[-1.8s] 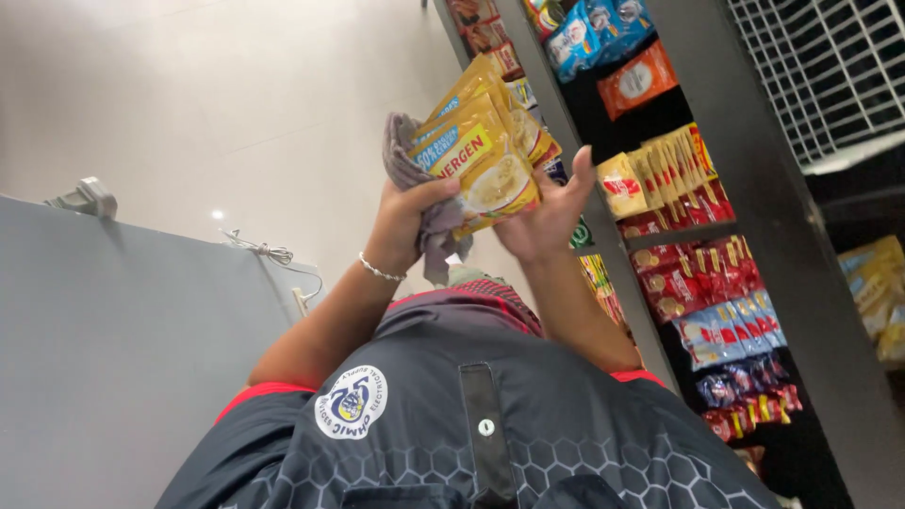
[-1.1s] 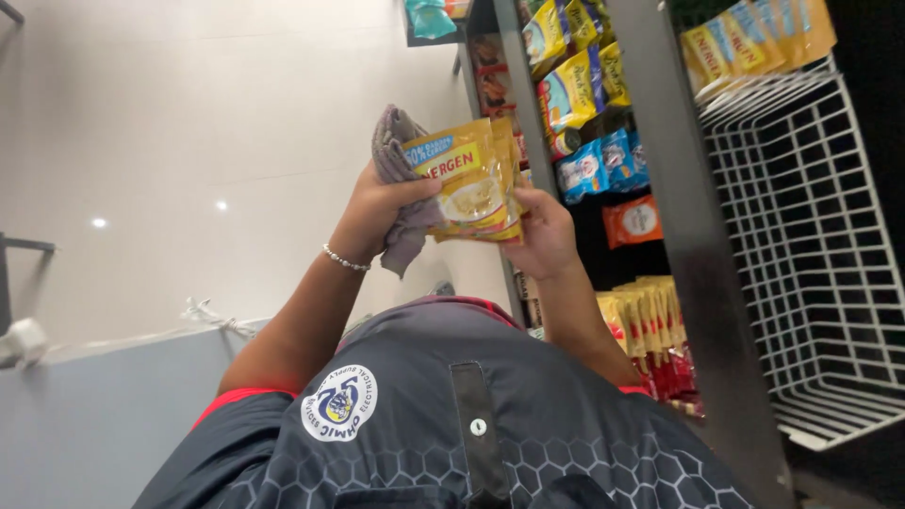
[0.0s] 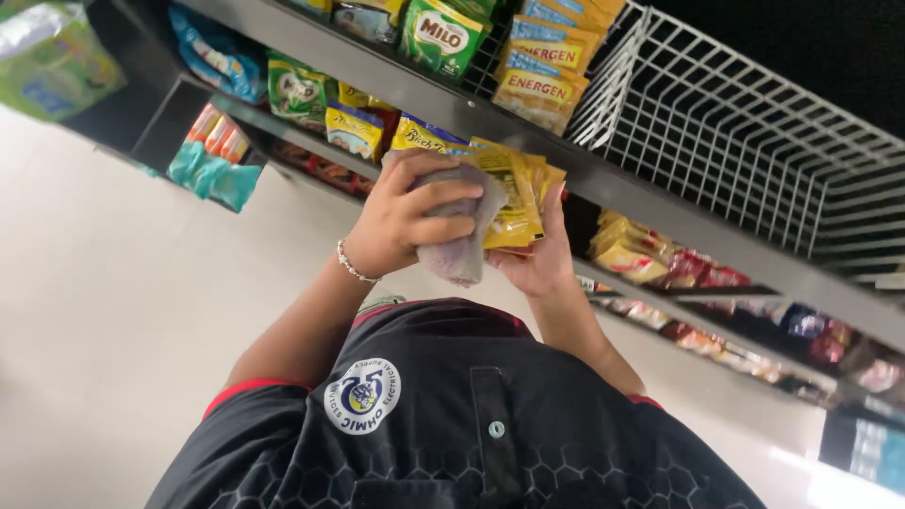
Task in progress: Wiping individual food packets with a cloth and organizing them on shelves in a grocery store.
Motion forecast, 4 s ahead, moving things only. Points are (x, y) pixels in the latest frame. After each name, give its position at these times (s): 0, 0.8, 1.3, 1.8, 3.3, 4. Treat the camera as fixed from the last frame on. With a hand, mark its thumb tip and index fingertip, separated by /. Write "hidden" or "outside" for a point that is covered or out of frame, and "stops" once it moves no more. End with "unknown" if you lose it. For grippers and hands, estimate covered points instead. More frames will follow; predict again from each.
gray-purple cloth: (460, 226) (623, 213) (717, 139) (653, 152) (666, 155) (787, 295)
bunch of yellow Energen packets: (509, 195) (635, 272) (713, 297) (631, 235) (650, 264) (815, 283)
left hand: (452, 233)/(461, 219) (617, 268)/(652, 204) (699, 176)/(729, 126) (572, 247)/(624, 226) (666, 197)/(679, 171) (774, 369)/(839, 321)
right hand: (557, 190)/(497, 173) (556, 270)/(595, 243) (721, 329)/(732, 296) (666, 251)/(633, 219) (692, 286)/(651, 250) (799, 317)/(806, 270)

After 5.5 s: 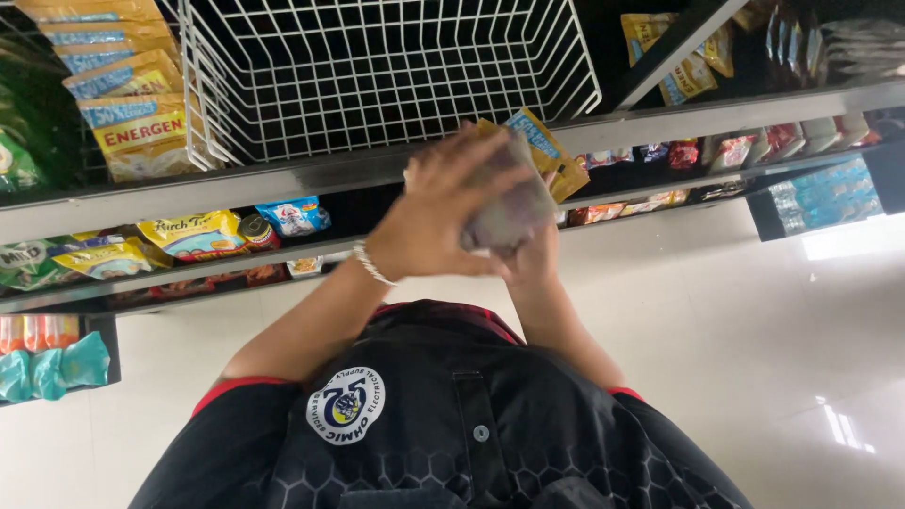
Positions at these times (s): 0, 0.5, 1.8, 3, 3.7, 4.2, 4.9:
gray-purple cloth: (502, 198) (444, 69) (302, 114) (375, 111) (167, 476) outside (266, 318)
bunch of yellow Energen packets: (542, 156) (497, 191) (264, 220) (454, 193) (255, 392) (155, 457) (173, 306)
left hand: (512, 263)/(515, 162) (459, 98)/(437, 47) (104, 137)/(27, 82) (374, 126)/(349, 49) (212, 440)/(82, 480) outside (364, 310)/(291, 275)
right hand: (547, 177)/(506, 158) (540, 185)/(504, 164) (280, 215)/(273, 190) (489, 164)/(453, 165) (263, 344)/(231, 382) (161, 373)/(106, 401) (306, 252)/(228, 274)

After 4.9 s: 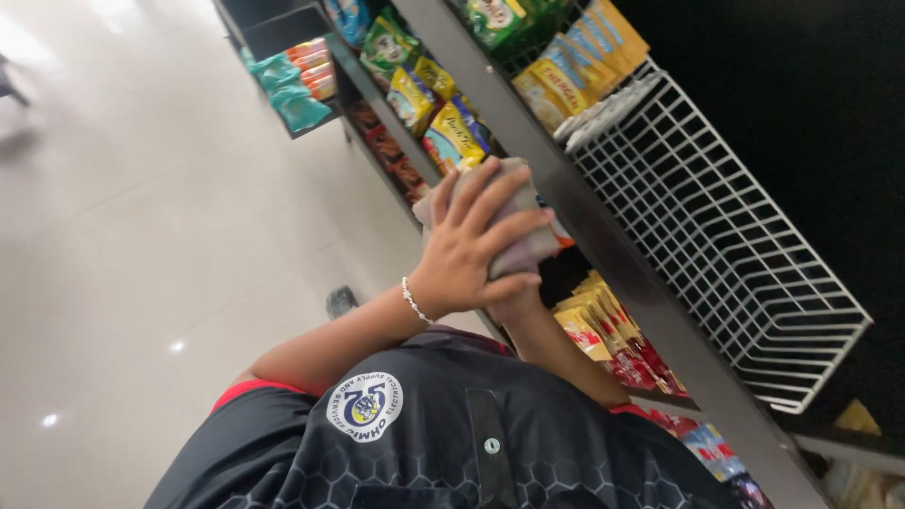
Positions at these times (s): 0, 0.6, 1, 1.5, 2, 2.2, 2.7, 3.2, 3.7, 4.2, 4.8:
gray-purple cloth: (502, 219) (460, 58) (462, 27) (488, 90) (453, 107) (452, 108) (447, 112) (458, 108) (460, 112) stops
bunch of yellow Energen packets: (464, 156) (536, 132) (536, 41) (558, 63) (560, 85) (558, 95) (558, 93) (566, 86) (565, 91) (563, 68) (557, 77)
left hand: (539, 286)/(548, 222) (472, 19)/(476, 35) (501, 37)/(527, 15) (531, 56)/(535, 48) (500, 110)/(512, 72) (499, 114)/(511, 73) (498, 109)/(510, 71) (509, 96)/(502, 81) (510, 97)/(502, 81) (507, 100)/(506, 79) (506, 101)/(521, 60)
right hand: (538, 226)/(492, 181) (562, 128)/(563, 103) (571, 71)/(577, 56) (576, 67)/(590, 35) (545, 124)/(581, 53) (544, 128)/(580, 71) (542, 129)/(581, 84) (555, 118)/(593, 70) (557, 120)/(586, 59) (550, 93)/(598, 44) (564, 106)/(599, 52)

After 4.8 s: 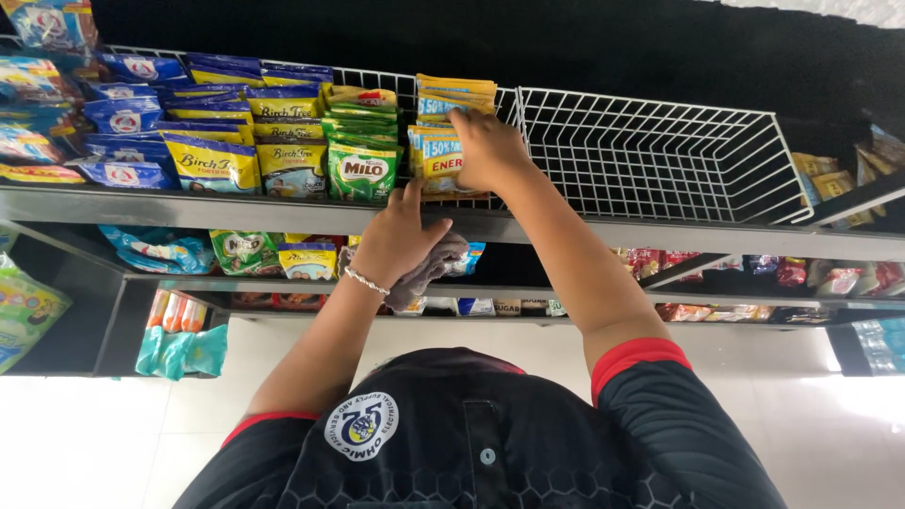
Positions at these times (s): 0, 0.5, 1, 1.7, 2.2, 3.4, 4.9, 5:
gray-purple cloth: (421, 266) (431, 256) (429, 258) (446, 287) (636, 314) outside outside outside
left hand: (446, 223)/(416, 182) (455, 210)/(399, 162) (454, 213)/(408, 164) (452, 242)/(461, 227) (629, 270)/(638, 272) outside (881, 160)/(878, 130) (874, 157)/(880, 126)
right hand: (472, 175)/(455, 116) (463, 176)/(432, 116) (454, 180)/(453, 114) (460, 200)/(472, 117) (643, 356)/(667, 286) outside outside outside

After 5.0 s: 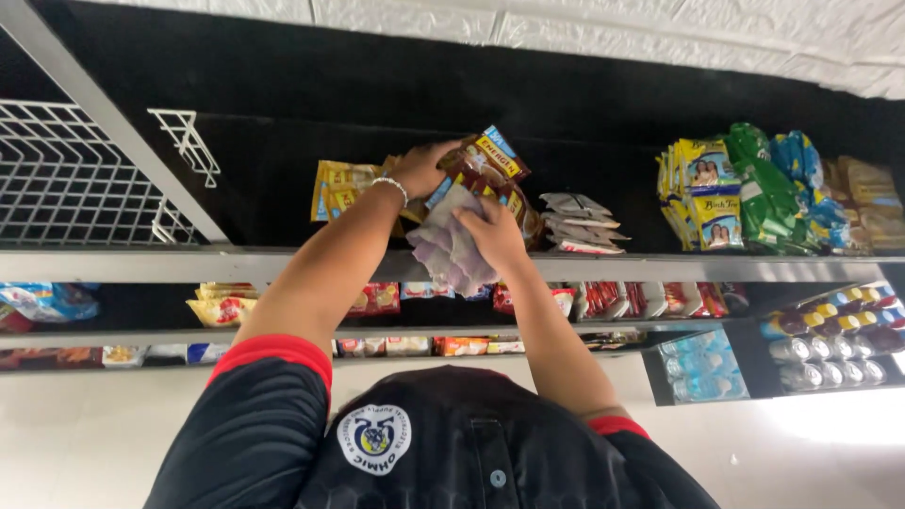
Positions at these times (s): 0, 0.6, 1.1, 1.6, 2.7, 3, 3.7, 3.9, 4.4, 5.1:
bunch of yellow Energen packets: (351, 192) (351, 192) (374, 207) (372, 209) (367, 208) (368, 209) (360, 194) (366, 196) (366, 195) (379, 208)
left hand: (449, 175)/(456, 141) (454, 162)/(451, 144) (386, 193)/(404, 195) (372, 228)/(374, 180) (354, 221)/(336, 211) (350, 213)/(328, 201) (341, 198)/(316, 181) (349, 198)/(327, 179) (345, 187)/(346, 176) (364, 212)/(381, 174)

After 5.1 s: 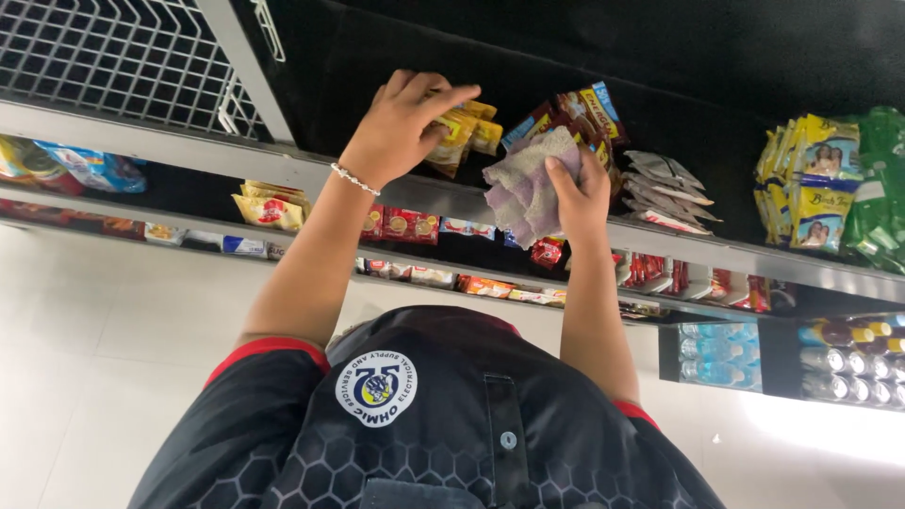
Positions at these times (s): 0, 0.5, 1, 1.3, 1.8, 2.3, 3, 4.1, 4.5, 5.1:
gray-purple cloth: (530, 187) (525, 188) (516, 196) (513, 197) (541, 179) (478, 220) (174, 466) outside outside outside
bunch of yellow Energen packets: (460, 130) (466, 144) (475, 140) (466, 149) (461, 133) (406, 183) (150, 363) outside outside outside
left hand: (441, 130)/(472, 90) (451, 145)/(459, 105) (454, 147)/(462, 93) (461, 146)/(457, 116) (452, 120)/(438, 106) (367, 186)/(356, 176) (107, 435)/(24, 435) outside outside unknown
right hand: (552, 160)/(552, 158) (543, 167)/(544, 154) (517, 179)/(528, 165) (517, 181)/(526, 163) (557, 162)/(577, 151) (515, 184)/(479, 149) (189, 335)/(161, 326) outside outside outside

